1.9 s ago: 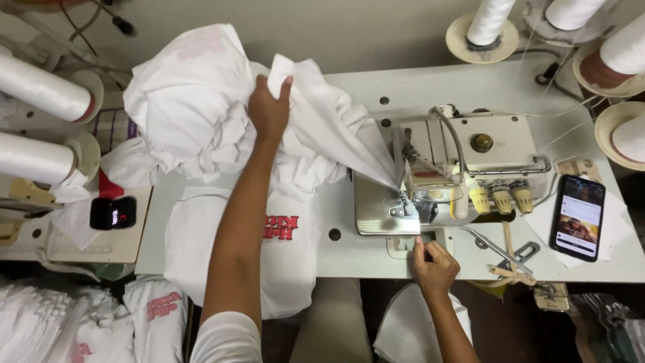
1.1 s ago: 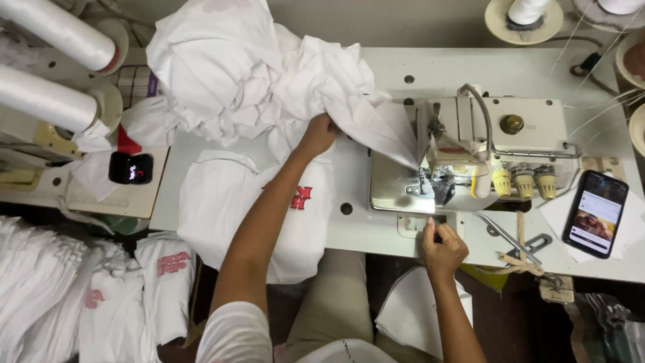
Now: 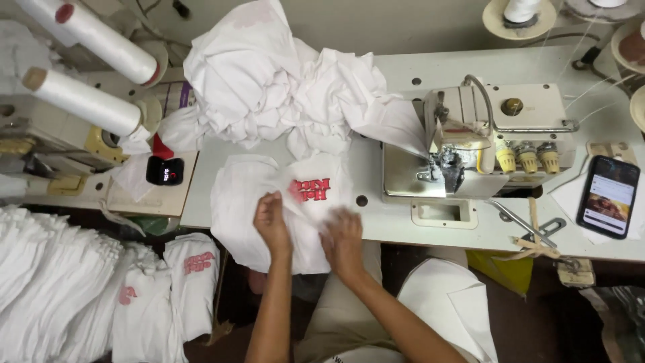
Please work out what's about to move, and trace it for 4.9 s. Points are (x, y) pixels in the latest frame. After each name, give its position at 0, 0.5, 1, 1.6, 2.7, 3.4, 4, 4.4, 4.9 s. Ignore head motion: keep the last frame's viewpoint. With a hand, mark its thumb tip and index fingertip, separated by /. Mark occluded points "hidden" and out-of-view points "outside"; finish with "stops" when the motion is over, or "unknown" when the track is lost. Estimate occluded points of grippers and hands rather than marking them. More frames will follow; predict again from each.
white Hello Kitty printed panel: (292, 212) (367, 244) (383, 210) (392, 208) (392, 208) (350, 223) (389, 250) (383, 245) (382, 232)
plain white fabric panel: (445, 302) (445, 302) (445, 302) (452, 299) (411, 282) (386, 215) (405, 241) (399, 237) (397, 230)
left hand: (277, 196)/(277, 198) (408, 183)/(412, 183) (418, 191)/(418, 178) (408, 313)/(404, 316) (384, 212)/(390, 210) (421, 165)/(409, 162) (350, 188)/(353, 191) (343, 202)/(348, 199) (409, 139)/(419, 139)
right hand: (322, 234)/(324, 223) (410, 259)/(407, 266) (428, 287)/(428, 274) (486, 332)/(483, 320) (462, 333)/(456, 335) (426, 229)/(427, 226) (468, 288)/(466, 276) (489, 277)/(492, 271) (458, 275)/(471, 263)

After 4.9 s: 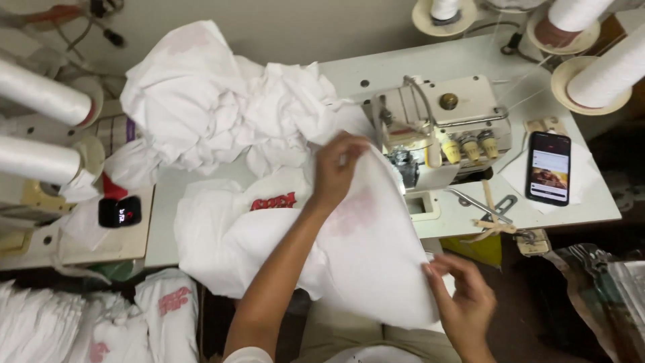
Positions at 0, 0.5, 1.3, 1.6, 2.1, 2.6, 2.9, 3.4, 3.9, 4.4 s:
white Hello Kitty printed panel: (348, 242) (335, 219) (359, 206) (326, 195) (328, 173) (324, 160) (317, 150) (295, 115) stops
plain white fabric panel: (363, 237) (355, 208) (366, 197) (336, 187) (338, 164) (333, 154) (326, 144) (300, 112) stops
white Hello Kitty printed panel: (232, 230) (232, 230) (232, 230) (232, 230) (232, 230) (232, 230) (232, 230) (248, 227) (269, 234) (344, 231)
left hand: (360, 145)/(369, 144) (390, 187)/(391, 176) (366, 218)/(337, 193) (354, 192)/(355, 164) (377, 146)/(363, 122) (329, 143)/(307, 133) (311, 170)/(316, 189) (308, 186)/(299, 182) (287, 179)/(288, 182) (386, 177)/(386, 164)
right hand: (427, 271)/(437, 257) (399, 212)/(398, 210) (397, 197)/(397, 199) (398, 225)/(399, 228) (398, 191)/(396, 201) (416, 201)/(416, 219) (439, 236)/(442, 260) (370, 245)/(380, 264) (309, 250)/(308, 247) (408, 238)/(408, 240)

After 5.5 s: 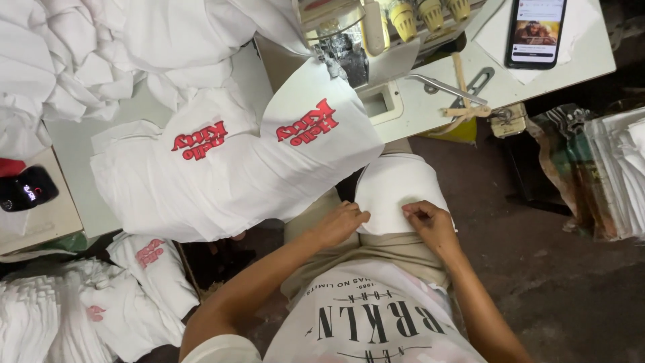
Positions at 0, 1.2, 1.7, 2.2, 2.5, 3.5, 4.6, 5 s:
white Hello Kitty printed panel: (277, 161) (277, 161) (277, 161) (277, 161) (277, 161) (284, 165) (302, 207) (302, 202)
plain white fabric panel: (398, 194) (404, 193) (407, 193) (406, 194) (412, 193) (315, 171) (305, 224) (288, 239)
left hand: (360, 221)/(364, 222) (366, 220)/(359, 220) (364, 220)/(365, 220) (376, 196)/(379, 181) (412, 175)/(411, 167) (323, 81)/(304, 70) (197, 210)/(187, 206) (130, 240)/(118, 241)
right hand: (407, 215)/(404, 210) (399, 219)/(395, 213) (377, 253)/(370, 233) (401, 227)/(405, 204) (439, 208)/(439, 200) (364, 148)/(365, 141) (402, 232)/(402, 228) (384, 272)/(387, 261)

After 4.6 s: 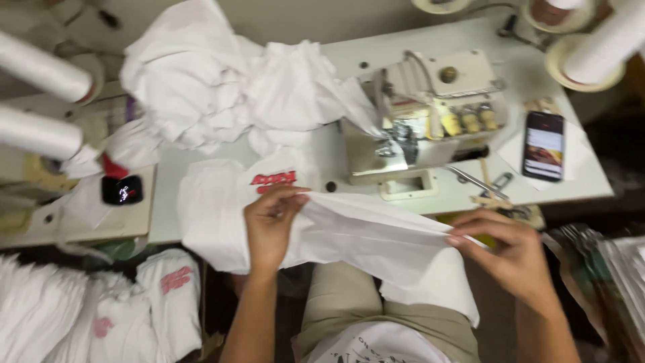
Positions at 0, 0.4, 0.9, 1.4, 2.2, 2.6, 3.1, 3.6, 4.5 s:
white Hello Kitty printed panel: (353, 240) (356, 232) (348, 198) (354, 199) (336, 182) (329, 163) (317, 127) (306, 116) (306, 100)
plain white fabric panel: (373, 232) (368, 233) (369, 187) (375, 185) (350, 171) (340, 152) (327, 119) (314, 109) (312, 96)
white Hello Kitty printed panel: (237, 212) (237, 212) (237, 212) (237, 212) (237, 212) (237, 212) (237, 212) (237, 212) (251, 211)
left hand: (307, 198)/(305, 192) (282, 193)/(283, 187) (367, 140)/(372, 135) (409, 159)/(405, 144) (321, 163)/(312, 143) (383, 140)/(373, 116) (348, 107)/(331, 99) (313, 121)/(325, 144) (301, 174)/(299, 177)
right hand: (451, 242)/(450, 239) (436, 269)/(439, 258) (413, 210)/(423, 196) (422, 177)/(421, 177) (396, 186)/(397, 187) (397, 184)/(397, 188) (399, 162)/(400, 179) (404, 172)/(401, 188) (343, 203)/(345, 212)

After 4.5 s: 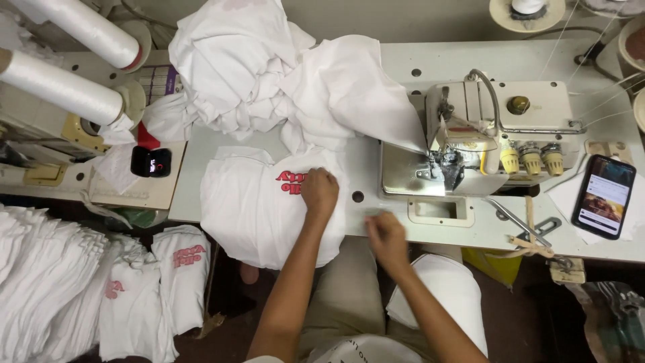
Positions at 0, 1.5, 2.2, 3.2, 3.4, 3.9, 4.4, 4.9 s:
white Hello Kitty printed panel: (272, 207) (353, 215) (353, 215) (353, 215) (353, 215) (353, 215) (348, 221) (358, 239)
plain white fabric panel: (441, 300) (441, 300) (443, 293) (451, 291) (476, 290) (386, 251) (390, 219) (393, 238)
left hand: (329, 177)/(327, 180) (409, 299)/(409, 297) (401, 311)/(394, 315) (455, 284)/(452, 278) (449, 257)/(452, 254) (431, 161)/(420, 155) (437, 186)/(428, 179) (414, 191)/(419, 187)
right hand: (370, 219)/(371, 229) (458, 288)/(458, 286) (446, 319)/(444, 314) (453, 314)/(463, 301) (535, 309)/(534, 304) (440, 272)/(439, 270) (425, 218)/(430, 223) (440, 268)/(440, 264)

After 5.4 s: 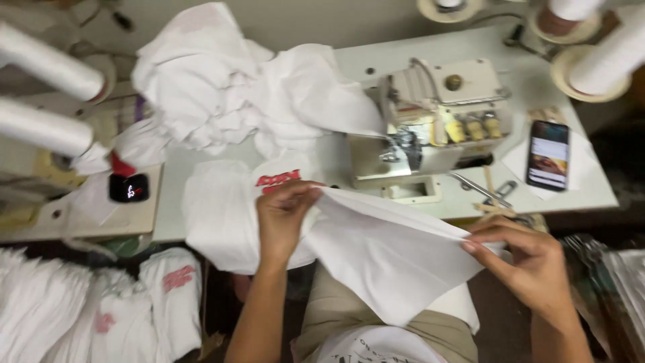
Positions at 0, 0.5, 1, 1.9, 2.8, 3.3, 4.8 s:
white Hello Kitty printed panel: (368, 252) (354, 247) (349, 202) (360, 200) (327, 179) (328, 152) (315, 104)
plain white fabric panel: (383, 247) (368, 244) (371, 189) (381, 188) (341, 169) (339, 143) (322, 98)
left hand: (321, 190)/(319, 186) (284, 172)/(299, 171) (381, 145)/(379, 137) (408, 164)/(407, 151) (378, 177)/(376, 151) (382, 135)/(372, 112) (296, 74)/(287, 75)
right hand: (465, 246)/(467, 245) (428, 287)/(443, 275) (399, 200)/(412, 186) (427, 186)/(425, 185) (396, 206)/(395, 207) (401, 180)/(400, 187) (409, 175)/(417, 195)

